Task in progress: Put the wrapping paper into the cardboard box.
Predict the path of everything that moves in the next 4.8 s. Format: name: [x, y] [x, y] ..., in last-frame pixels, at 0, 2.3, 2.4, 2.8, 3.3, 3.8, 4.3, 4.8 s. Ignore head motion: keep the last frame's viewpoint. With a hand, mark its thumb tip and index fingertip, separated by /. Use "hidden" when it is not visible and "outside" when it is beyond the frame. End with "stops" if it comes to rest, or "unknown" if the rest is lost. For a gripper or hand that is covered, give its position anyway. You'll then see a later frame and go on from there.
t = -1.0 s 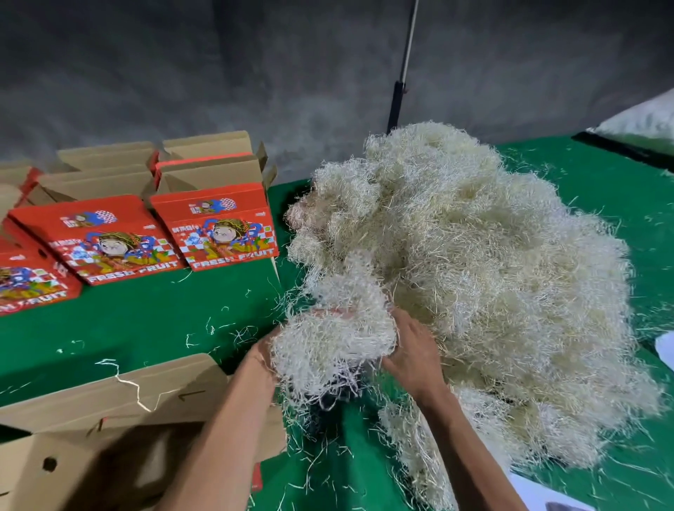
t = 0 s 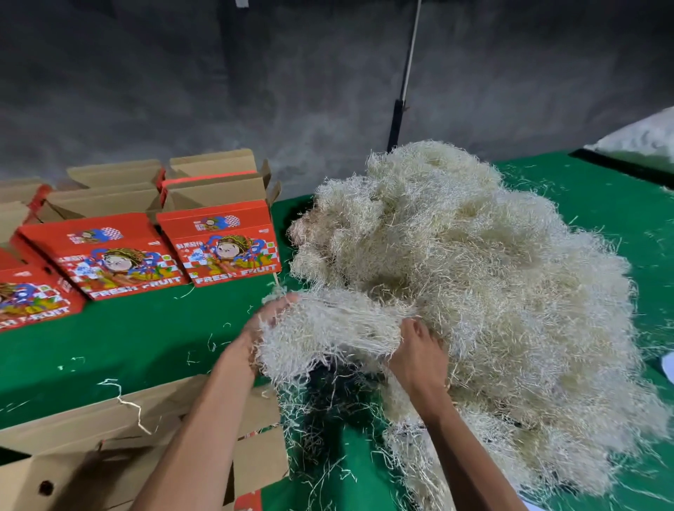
bunch of white shredded paper: [316, 332] hidden [223, 246] [244, 289] [149, 363] [25, 460] [4, 458] outside

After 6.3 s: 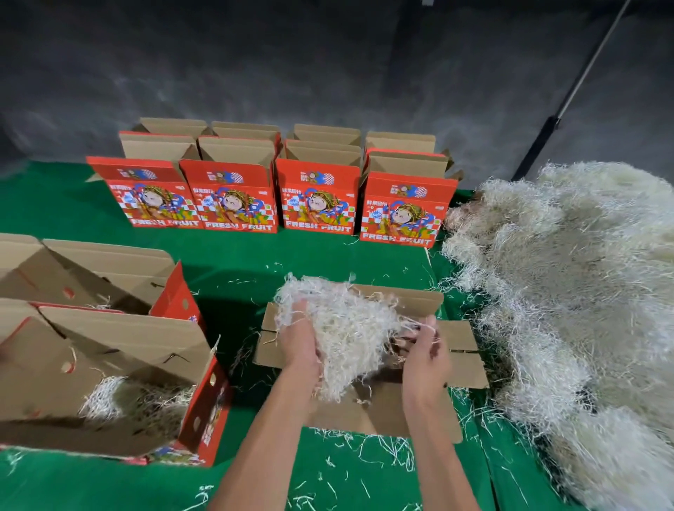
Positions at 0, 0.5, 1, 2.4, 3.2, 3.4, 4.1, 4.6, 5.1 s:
bunch of white shredded paper: [342, 332] [364, 320] [368, 334] [355, 339] [360, 334] [362, 336] [368, 346] [373, 335] [360, 334]
left hand: [307, 306]/[319, 316] [372, 317]/[341, 328] [356, 306]/[340, 330] [337, 297]/[334, 314] [355, 306]/[348, 307] [339, 308]/[298, 316] [353, 302]/[353, 314] [322, 302]/[325, 320] [332, 317]/[320, 326]
right hand: [419, 320]/[408, 325] [378, 317]/[377, 318] [403, 308]/[399, 311] [391, 322]/[388, 314] [377, 317]/[381, 308] [407, 312]/[426, 315] [399, 309]/[371, 312] [435, 313]/[427, 313] [418, 329]/[425, 315]

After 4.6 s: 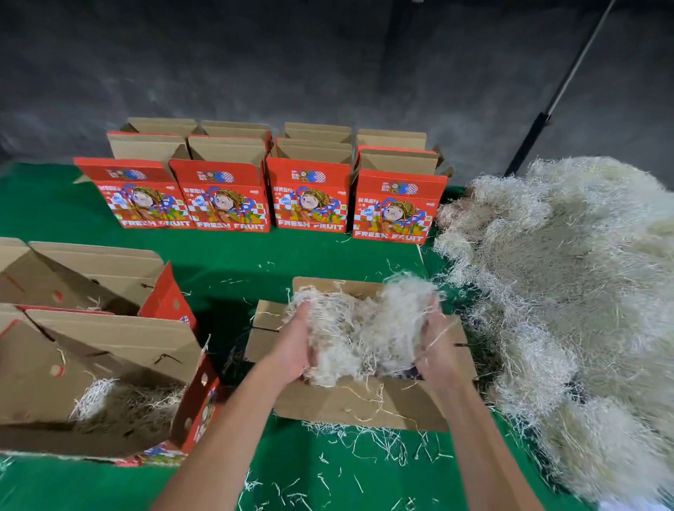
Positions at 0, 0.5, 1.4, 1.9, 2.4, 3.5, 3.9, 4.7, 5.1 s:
bunch of white shredded paper: [363, 332] [351, 331] [344, 331] [353, 328] [358, 324] [362, 329] [337, 345] [347, 356] [350, 368]
left hand: [312, 300]/[316, 317] [322, 315]/[310, 324] [323, 350]/[302, 311] [327, 323]/[305, 320] [352, 323]/[318, 320] [326, 323]/[301, 306] [318, 337]/[303, 338] [328, 369]/[329, 364] [315, 372]/[323, 355]
right hand: [425, 309]/[417, 309] [408, 324]/[415, 310] [396, 311]/[403, 316] [398, 324]/[417, 308] [387, 300]/[408, 310] [408, 304]/[420, 301] [388, 331]/[392, 320] [372, 365]/[365, 360] [377, 388]/[380, 373]

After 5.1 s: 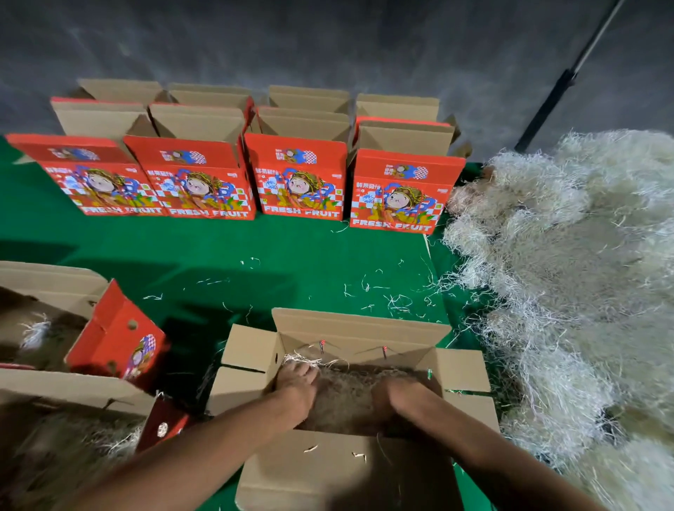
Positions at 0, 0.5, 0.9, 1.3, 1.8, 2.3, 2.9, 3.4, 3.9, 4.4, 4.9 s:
bunch of white shredded paper: [343, 395] [348, 399] [353, 400] [345, 390] [337, 394] [328, 386] [329, 396] [340, 394] [346, 395] [340, 391] [350, 398]
left hand: [302, 401]/[313, 377] [341, 395]/[349, 393] unknown
right hand: [375, 425]/[378, 400] [379, 384]/[374, 383] [382, 408]/[370, 376] [380, 387]/[379, 387] [362, 429]/[364, 384] [338, 404]/[338, 406] [356, 429]/[346, 379] [385, 393]/[389, 394] [387, 391]/[378, 385] [357, 426]/[356, 422] [386, 432]/[387, 423]

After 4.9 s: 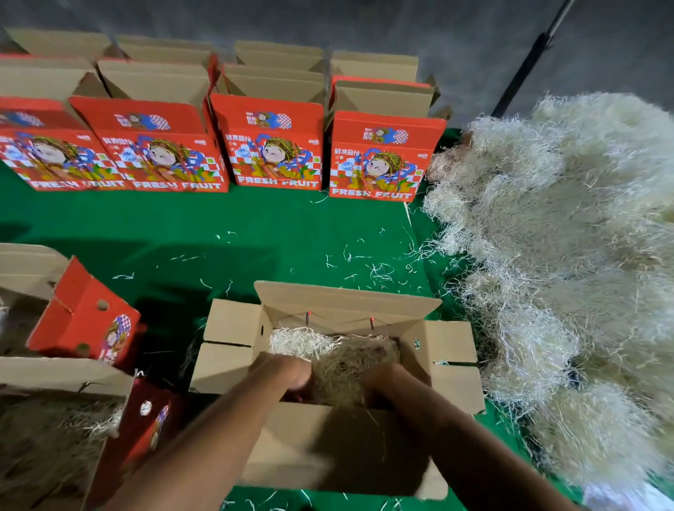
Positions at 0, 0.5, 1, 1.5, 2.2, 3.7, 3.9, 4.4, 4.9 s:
bunch of white shredded paper: [337, 363] [331, 358] [332, 360] [335, 355] [343, 352] [97, 382] stops
open red cardboard fruit box: [339, 385] [339, 385] [339, 385] [339, 385] [339, 385] [332, 372] [297, 362] [232, 322] [247, 285]
left hand: [302, 376]/[294, 375] [282, 354]/[290, 347] [291, 353]/[293, 349] [297, 367]/[287, 360] [319, 358]/[316, 365] [226, 313]/[228, 341] [206, 314]/[217, 329] [176, 264]/[161, 245] [197, 269]/[176, 228]
right hand: [373, 393]/[373, 386] [363, 352]/[368, 348] [362, 351]/[363, 338] [362, 372]/[360, 368] [363, 350]/[365, 344] [421, 305]/[421, 305] [380, 302]/[381, 316] [319, 262]/[317, 281] [353, 258]/[347, 264]

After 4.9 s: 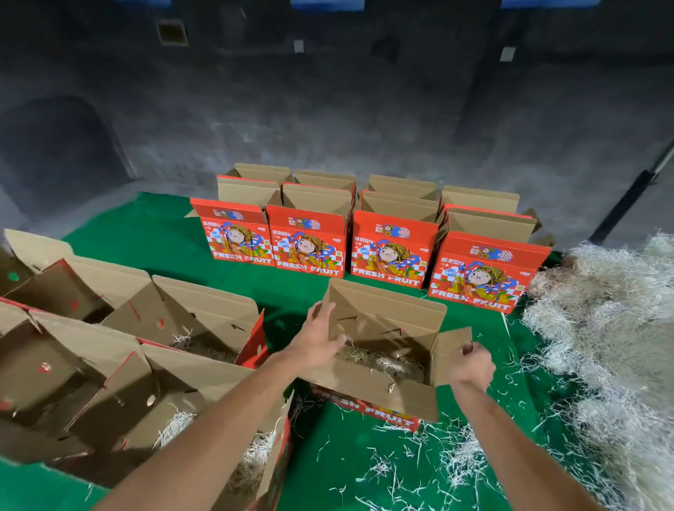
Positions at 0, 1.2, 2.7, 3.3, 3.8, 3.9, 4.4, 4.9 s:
open red cardboard fruit box: [377, 356] [325, 374] [315, 377] [316, 377] [329, 387] [330, 387] [327, 393] [304, 381]
left hand: [345, 335]/[333, 302] [263, 341]/[254, 310] [265, 339]/[249, 323] [260, 324]/[253, 322] [264, 324]/[249, 332] [263, 327]/[252, 341] [251, 316]/[250, 320] [248, 317]/[251, 324]
right hand: [465, 352]/[458, 357] [415, 367]/[414, 373] [405, 367]/[409, 367] [390, 364]/[394, 368] [413, 376]/[416, 377] [413, 377]/[417, 378] [410, 383]/[412, 385] [380, 372]/[378, 380]

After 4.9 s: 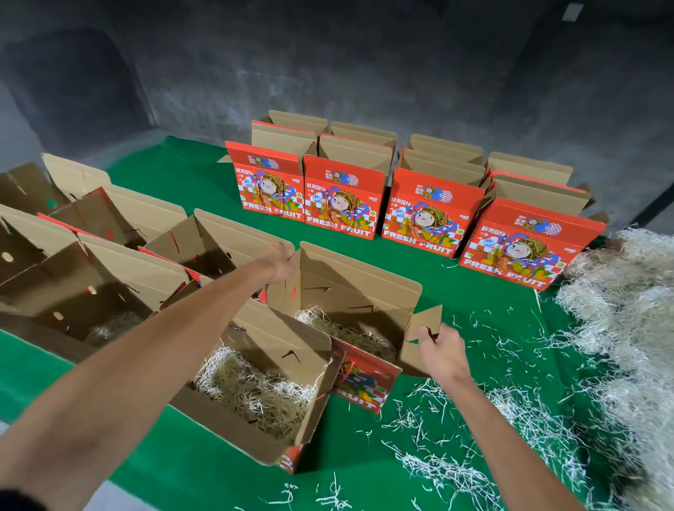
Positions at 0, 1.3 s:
open red cardboard fruit box: [348, 327] [293, 291]
left hand: [291, 262]/[292, 269] [287, 238]/[281, 225]
right hand: [421, 327]/[420, 335] [356, 287]/[351, 295]

